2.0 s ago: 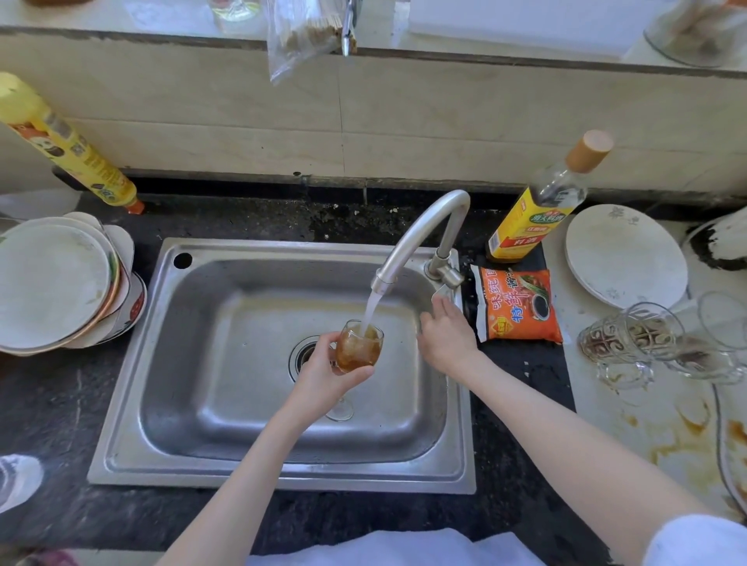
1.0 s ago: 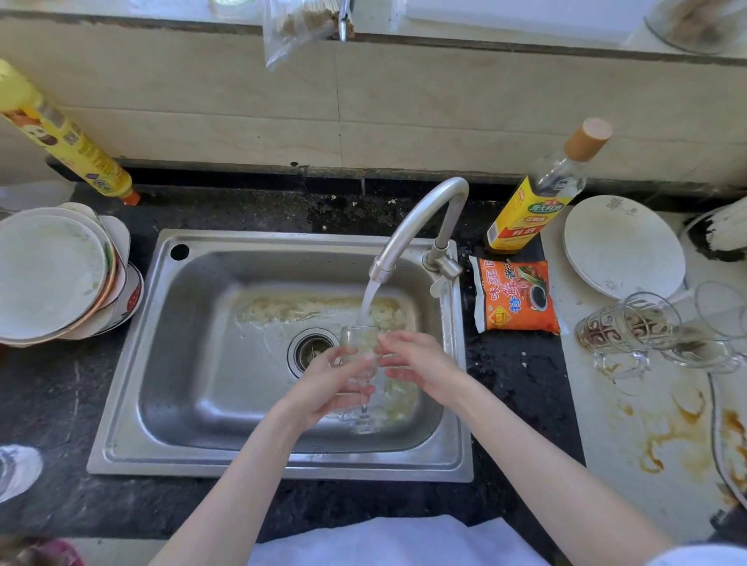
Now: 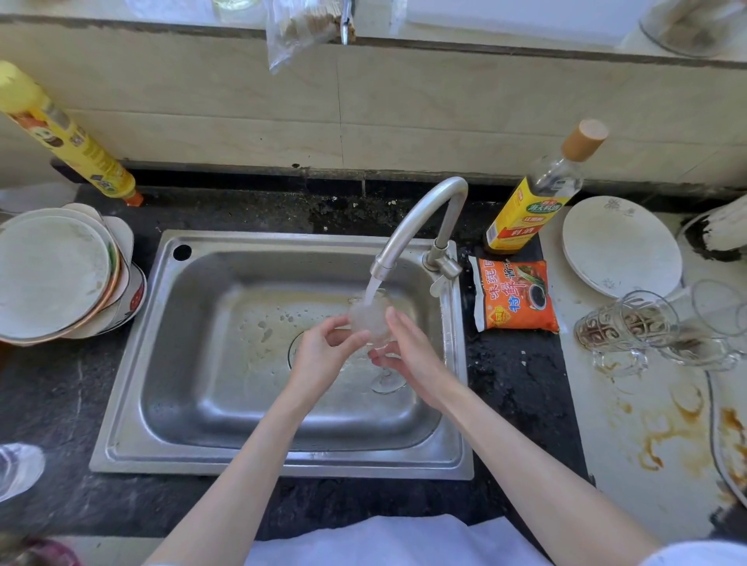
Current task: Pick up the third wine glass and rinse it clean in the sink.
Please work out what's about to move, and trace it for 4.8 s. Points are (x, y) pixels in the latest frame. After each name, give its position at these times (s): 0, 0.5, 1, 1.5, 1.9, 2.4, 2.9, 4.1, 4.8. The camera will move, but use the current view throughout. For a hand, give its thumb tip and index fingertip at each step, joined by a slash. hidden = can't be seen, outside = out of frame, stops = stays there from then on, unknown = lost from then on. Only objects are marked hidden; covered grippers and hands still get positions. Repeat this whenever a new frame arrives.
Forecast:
clear wine glass: (373, 333) (376, 343) (389, 336) (386, 336) (377, 326) (371, 324) (370, 329) (377, 316) (375, 318)
left hand: (370, 331)/(363, 317) (365, 337)/(359, 313) (365, 332)/(368, 329) (374, 354)/(375, 355) (377, 339)/(359, 341) (373, 338)/(357, 334) (377, 347)/(380, 345) (371, 332)/(364, 330) (376, 326)/(370, 297)
right hand: (382, 311)/(368, 314) (390, 306)/(355, 349) (406, 292)/(372, 336) (388, 291)/(361, 330) (388, 286)/(351, 332) (375, 297)/(359, 313) (369, 302)/(361, 314) (397, 287)/(360, 315) (395, 286)/(352, 299)

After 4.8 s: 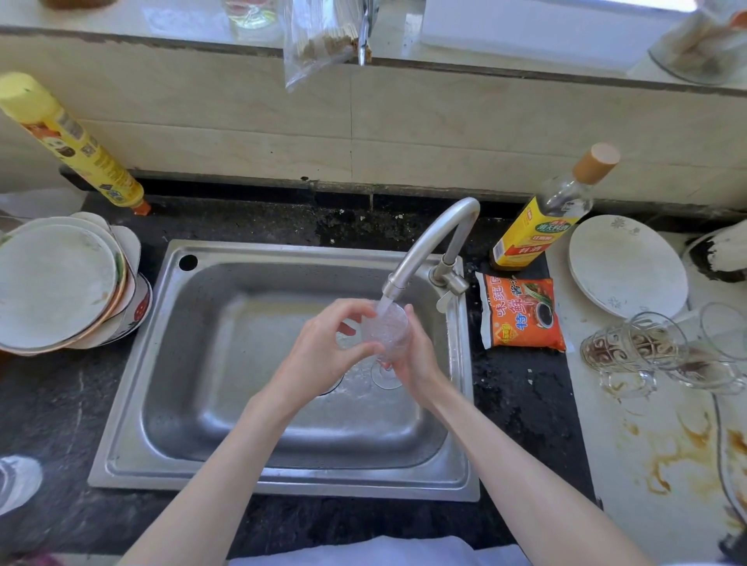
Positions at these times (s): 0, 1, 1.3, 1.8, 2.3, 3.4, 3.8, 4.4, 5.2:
clear wine glass: (384, 336) (385, 365) (384, 365) (381, 337) (382, 342) (381, 330) (384, 340) (371, 318) (331, 318)
left hand: (385, 345)/(380, 315) (374, 329)/(393, 348) (388, 334)/(378, 331) (404, 324)/(375, 290) (402, 312)/(386, 294) (396, 312)/(384, 285) (374, 314)/(383, 300) (366, 291)/(364, 298) (304, 299)/(310, 313)
right hand: (404, 302)/(361, 316) (397, 338)/(373, 377) (397, 345)/(382, 372) (408, 311)/(365, 333) (405, 316)/(367, 352) (405, 302)/(367, 320) (402, 310)/(366, 335) (377, 328)/(374, 342) (382, 312)/(372, 309)

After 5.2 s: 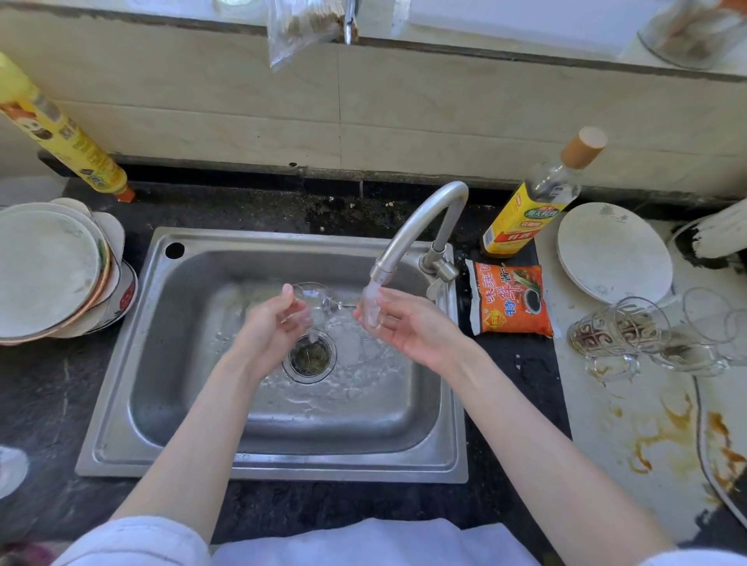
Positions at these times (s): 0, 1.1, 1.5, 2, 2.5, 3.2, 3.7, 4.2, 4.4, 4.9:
clear wine glass: (320, 305) (373, 316) (374, 318) (377, 313) (368, 314) (379, 329) (389, 334) (392, 351) (406, 390) outside
metal faucet lever: (437, 288) (437, 288) (438, 285) (456, 279) (452, 268) stops
left hand: (293, 286)/(299, 300) (384, 330)/(371, 334) (384, 333)/(372, 337) (385, 329)/(376, 335) (374, 330)/(366, 337) (385, 348)/(383, 351) (381, 364)/(363, 315) (377, 381)/(371, 338) (377, 408)/(382, 364) outside
right hand: (370, 298)/(360, 294) (426, 303)/(419, 306) (432, 295)/(423, 290) (455, 282)/(437, 280) (483, 269)/(457, 272) (383, 339)/(378, 341) (418, 309)/(411, 317) (400, 338)/(396, 351) (416, 383)/(410, 389) outside

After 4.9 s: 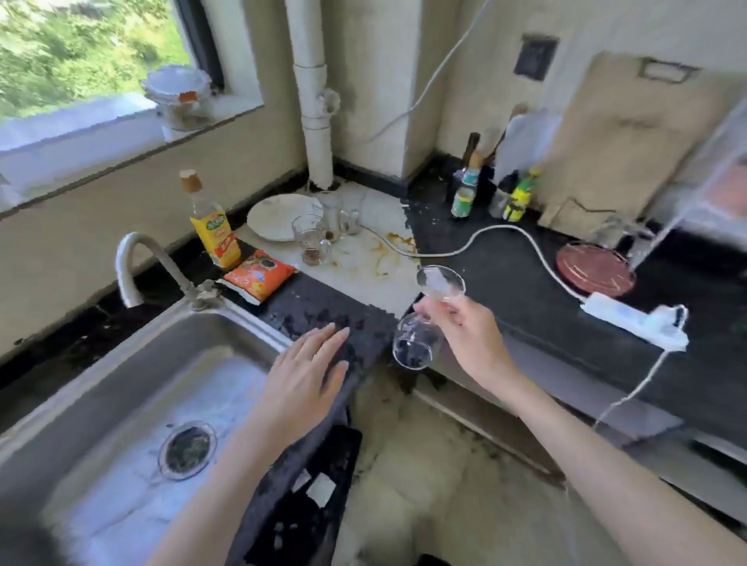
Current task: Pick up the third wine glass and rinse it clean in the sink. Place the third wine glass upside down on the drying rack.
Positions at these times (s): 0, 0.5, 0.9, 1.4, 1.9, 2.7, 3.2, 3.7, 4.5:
clear wine glass: (424, 327) outside outside outside outside outside outside outside hidden
left hand: (352, 360)/(347, 331) outside outside outside outside outside outside outside (669, 458)/(598, 424)
right hand: (423, 301)/(415, 308) outside outside outside outside outside outside outside (703, 409)/(640, 368)

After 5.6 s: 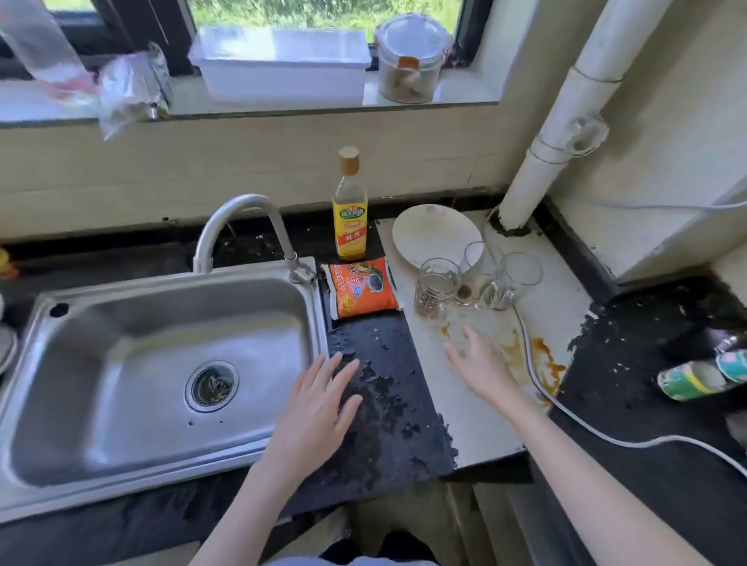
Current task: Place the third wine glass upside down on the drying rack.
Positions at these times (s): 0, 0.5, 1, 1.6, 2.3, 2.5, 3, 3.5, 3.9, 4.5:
patterned glass mug: (435, 288) (435, 288) (332, 326) (227, 335) (227, 340) (230, 337) (235, 344) (229, 342) (249, 370) (249, 384)
metal faucet lever: (307, 266) (307, 266) (307, 266) (307, 266) (296, 270) (302, 287) (294, 287) stops
left hand: (361, 398)/(356, 354) (331, 380)/(317, 356) (306, 389)/(264, 334) (229, 361)/(197, 311) (233, 357)/(209, 321) (237, 355)/(213, 318) (244, 358)/(216, 323) (241, 352)/(213, 323) (243, 339)/(240, 350) (241, 347)/(248, 367)
right hand: (444, 342)/(460, 326) (434, 305)/(434, 316) (350, 339)/(347, 351) (233, 337)/(225, 340) (286, 286)/(286, 269) (293, 320)/(288, 293) (294, 322)/(289, 299) (262, 312)/(266, 319) (257, 331)/(263, 347) (256, 344)/(263, 361)

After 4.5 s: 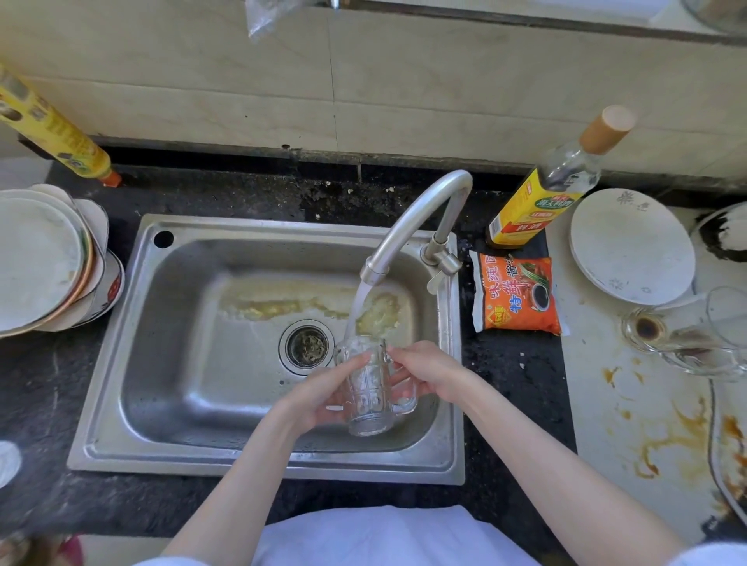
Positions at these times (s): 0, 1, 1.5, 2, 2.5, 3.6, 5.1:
patterned glass mug: (366, 385) (347, 336) (354, 328) (355, 328) (356, 341) (376, 321) (387, 315)
left hand: (376, 356)/(372, 371) (363, 360)/(332, 304) (376, 361)/(347, 297) (376, 358)/(348, 296) (365, 320)/(357, 306) (357, 274)/(360, 279) (387, 328)/(398, 323)
right hand: (385, 346)/(389, 368) (377, 325)/(372, 331) (386, 323)/(380, 330) (387, 322)/(382, 329) (389, 311)/(386, 331) (392, 293)/(368, 300) (394, 304)/(372, 320)

